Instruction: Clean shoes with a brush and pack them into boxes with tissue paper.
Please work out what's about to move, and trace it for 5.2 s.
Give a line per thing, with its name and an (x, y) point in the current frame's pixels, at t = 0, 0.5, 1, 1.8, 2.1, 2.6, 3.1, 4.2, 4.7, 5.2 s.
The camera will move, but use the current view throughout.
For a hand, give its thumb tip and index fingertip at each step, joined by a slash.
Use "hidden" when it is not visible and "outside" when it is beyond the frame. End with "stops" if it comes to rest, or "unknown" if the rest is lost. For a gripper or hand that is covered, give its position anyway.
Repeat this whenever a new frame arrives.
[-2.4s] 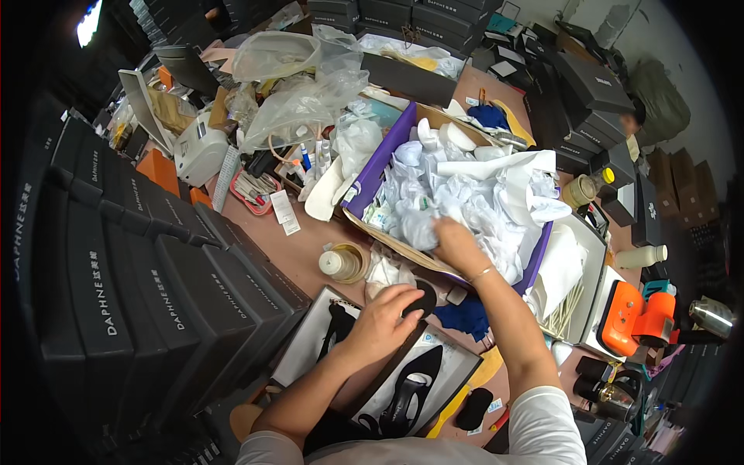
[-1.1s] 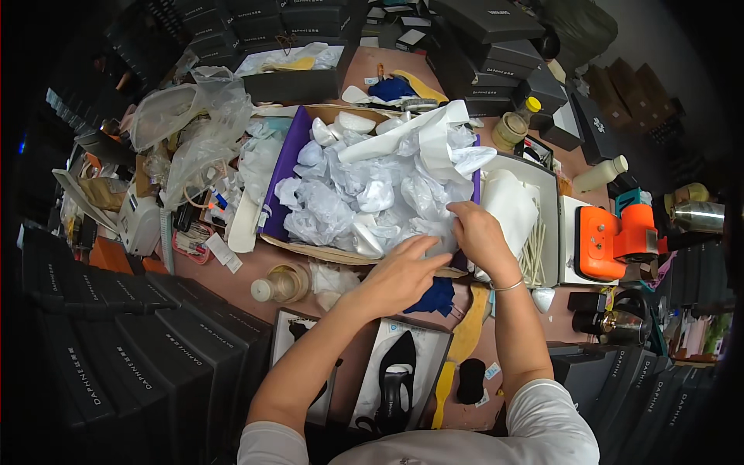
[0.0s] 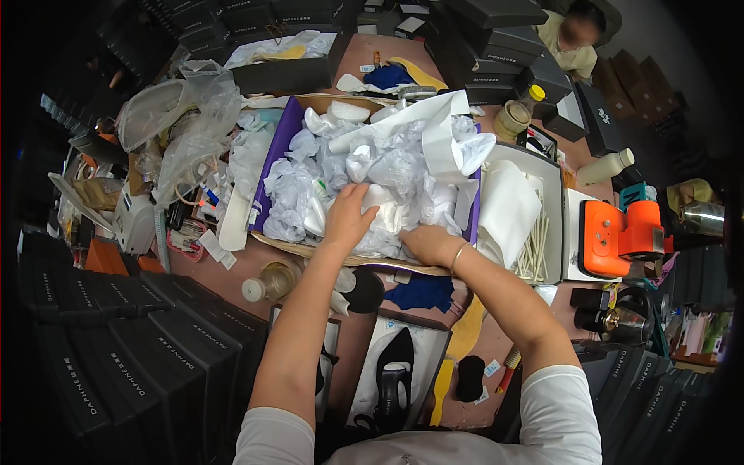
black pointed high-heel shoe: (394, 378) (394, 378) (394, 378) (394, 378) (395, 360) (403, 375) (419, 414) (383, 424) (387, 408) (376, 428)
small white paper wad: hidden hidden hidden (411, 385) (420, 381) (403, 370) (416, 393) hidden hidden hidden
yellow shoe brush: (442, 387) (442, 387) (442, 387) (442, 387) (442, 387) (442, 387) hidden (401, 426) (384, 449) (408, 381)
left hand: (376, 209)/(367, 187) (362, 204)/(353, 179) (366, 199)/(357, 177) (410, 383)/(407, 370) (391, 386)/(372, 365) (396, 400)/(396, 383) (407, 408)/(427, 417) (393, 443)/(369, 420) (391, 440)/(372, 420) (383, 430)/(386, 431)
right hand: (413, 244)/(412, 242) (415, 227)/(416, 218) (412, 225)/(413, 219) (416, 403)/(414, 379) (420, 393)/(422, 375) (405, 370)/(426, 335) (417, 391)/(434, 356) (455, 446)/(431, 448) (438, 463)/(409, 460) (458, 395)/(458, 384)

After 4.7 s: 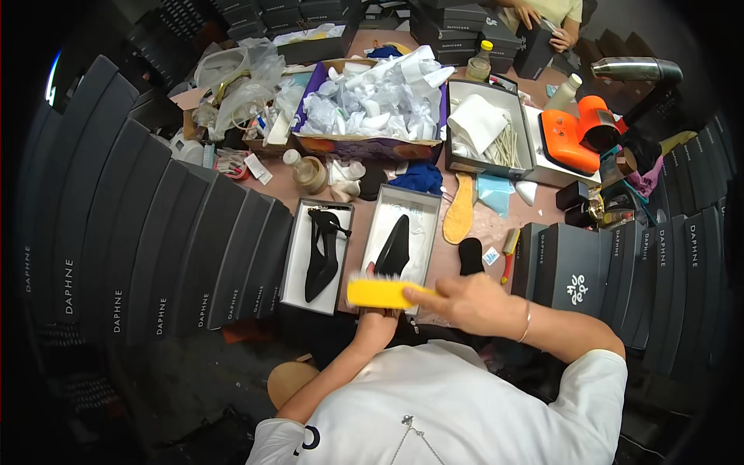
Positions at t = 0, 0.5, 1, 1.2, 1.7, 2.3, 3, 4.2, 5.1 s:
black pointed high-heel shoe: (391, 262) (381, 270) (363, 263) (362, 262) (354, 252) (413, 250) (382, 220) (375, 270) (401, 246)
small white paper wad: hidden hidden (362, 236) (365, 228) (337, 231) hidden hidden hidden (402, 229)
yellow shoe brush: (388, 294) (405, 210) (382, 274) (409, 200) (445, 245) (452, 241) stops
black sponge block: (471, 256) (471, 256) (471, 256) (471, 256) (471, 256) (471, 256) (472, 251) (367, 226) (435, 212)
left hand: (397, 303)/(377, 271) (386, 267)/(390, 273) (356, 265)/(382, 261) (370, 255)/(391, 252) (346, 239)/(356, 243) (379, 259)/(380, 230) (385, 245)/(389, 228) (398, 302)/(397, 295) (349, 251)/(335, 245)
right hand: (443, 305)/(411, 293) (447, 220)/(440, 192) (442, 256)/(425, 234) (445, 238)/(433, 210) (429, 287)/(450, 244) (458, 276)/(433, 282) (451, 275)/(463, 254) (370, 242)/(373, 231) (434, 212)/(437, 207)

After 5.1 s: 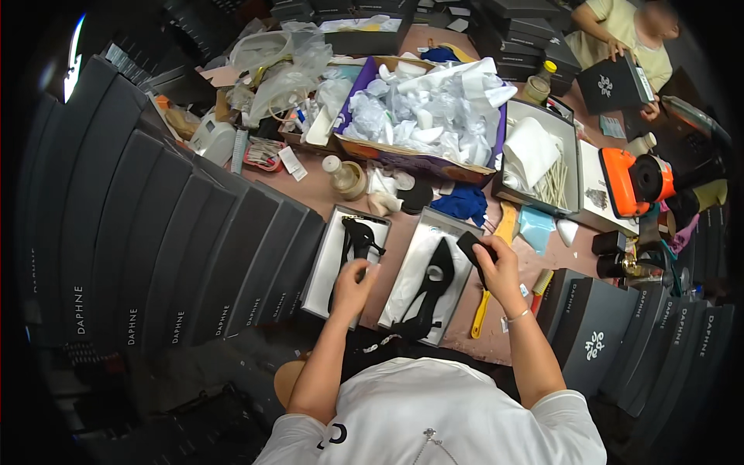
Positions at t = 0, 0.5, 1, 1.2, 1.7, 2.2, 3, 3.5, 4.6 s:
black pointed high-heel shoe: (430, 291) (430, 291) (430, 291) (430, 291) (430, 291) (430, 291) (430, 291) (442, 278) (414, 312)
black pointed high-heel shoe: (355, 253) (366, 275) (382, 285) (377, 288) (370, 285) (404, 312) (361, 288) (364, 253) (364, 253)
black sponge block: (475, 249) (433, 274) (410, 345) (429, 337) (412, 356) (427, 281) (462, 291) (488, 297) (487, 268)
left hand: (379, 272)/(366, 261) (351, 256)/(365, 258) (373, 275)/(382, 269) (360, 274)/(378, 270) (360, 275)/(372, 270) (409, 335)/(413, 324) (367, 306)/(367, 294) (427, 275)/(429, 270) (382, 258)/(393, 265)
right hand: (475, 248)/(478, 243) (432, 286)/(432, 268) (405, 353)/(399, 343) (441, 344)/(436, 333) (426, 369)/(414, 357) (454, 300)/(422, 295) (465, 301)/(463, 282) (494, 299)/(495, 284) (490, 296)/(490, 273)

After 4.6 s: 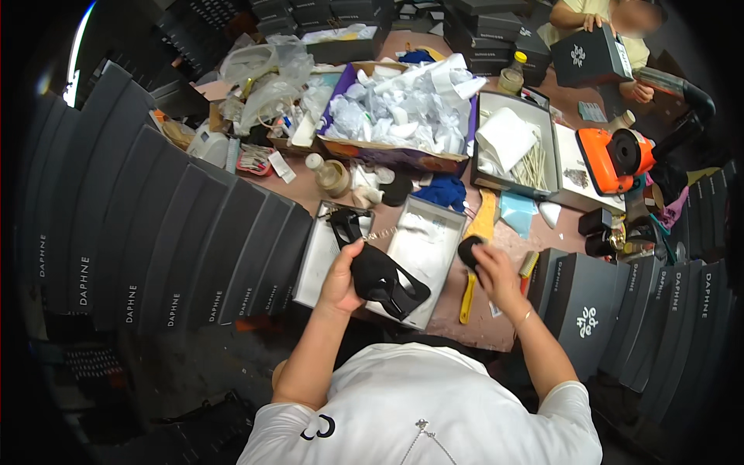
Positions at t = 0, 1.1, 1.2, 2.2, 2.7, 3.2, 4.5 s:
black pointed high-heel shoe: (386, 280) (464, 312) (476, 313) (454, 361) (481, 369) (472, 395) (473, 403)
small white paper wad: hidden (467, 283) (478, 285) (469, 338) (493, 341) hidden hidden
black sponge block: (471, 253) (509, 263) stops
white shoe dust bag: (418, 253) (418, 253) (418, 253) (428, 253) (215, 268) (384, 361) (386, 352)
left hand: (360, 239)/(371, 245) (402, 275)/(408, 261) (404, 268)/(406, 249) (426, 300)/(428, 285) (215, 303)/(220, 294) (351, 342)/(359, 339) (345, 307)/(348, 295)
right hand: (472, 277)/(469, 254) (460, 362)/(467, 339) (475, 361)/(481, 340) (439, 397)/(449, 379) (475, 405)/(481, 382) (502, 422)/(482, 397) (545, 416)/(518, 409)

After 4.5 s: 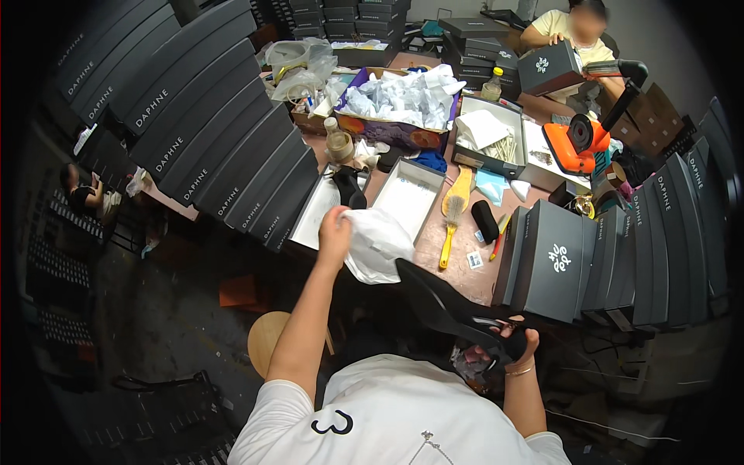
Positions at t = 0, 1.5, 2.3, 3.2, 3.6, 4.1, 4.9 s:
black pointed high-heel shoe: (457, 312) (433, 197) (437, 193) (443, 210) (443, 217) (431, 251) (456, 265)
white shoe dust bag: (377, 244) (380, 92) (380, 92) (367, 148) (413, 143) (412, 195) (447, 203)
translucent tissue paper sheet: hidden (347, 72) (342, 107) (339, 178) stops
left hand: (344, 220)/(348, 211) (372, 104)/(368, 94) (326, 147)/(329, 141) (359, 135)/(359, 133) (394, 189)/(399, 182) (399, 215)/(410, 205) (427, 252)/(436, 242)
right hand: (534, 334)/(504, 326) (454, 208)/(446, 213) (461, 204)/(451, 209) (467, 232)/(456, 230) (494, 257)/(473, 244) (465, 261)/(447, 259) (455, 254)/(451, 243)

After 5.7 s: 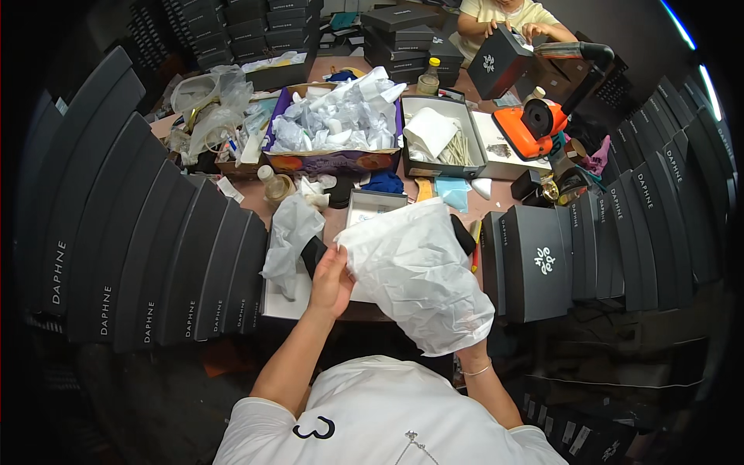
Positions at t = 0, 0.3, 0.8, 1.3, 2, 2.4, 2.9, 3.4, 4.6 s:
black pointed high-heel shoe: (314, 256) (314, 256) (314, 256) (314, 256) (314, 256) (313, 270) (360, 282) (382, 305) (390, 242)
white shoe dust bag: (418, 277) (425, 260) (471, 266) (354, 213) (356, 253) (358, 238) stops
translucent tissue paper sheet: (291, 241) (291, 241) (291, 241) (291, 241) (291, 241) (283, 219) (302, 198) (302, 198) (340, 192)
left hand: (347, 253)/(359, 246) (428, 322)/(438, 331) (455, 333)/(450, 325) (358, 242)/(347, 225) (298, 258)/(297, 256) (313, 280)/(312, 265) (324, 317)/(334, 300) (337, 332)/(351, 318) (323, 237)/(325, 226)
right hand: (461, 308)/(457, 287) (440, 306)/(439, 283) (470, 284)/(454, 264) (432, 295)/(392, 285) (352, 272)/(367, 256) (335, 272)/(330, 253) (385, 253)/(376, 235) (411, 290)/(389, 290) (423, 228)/(392, 233)

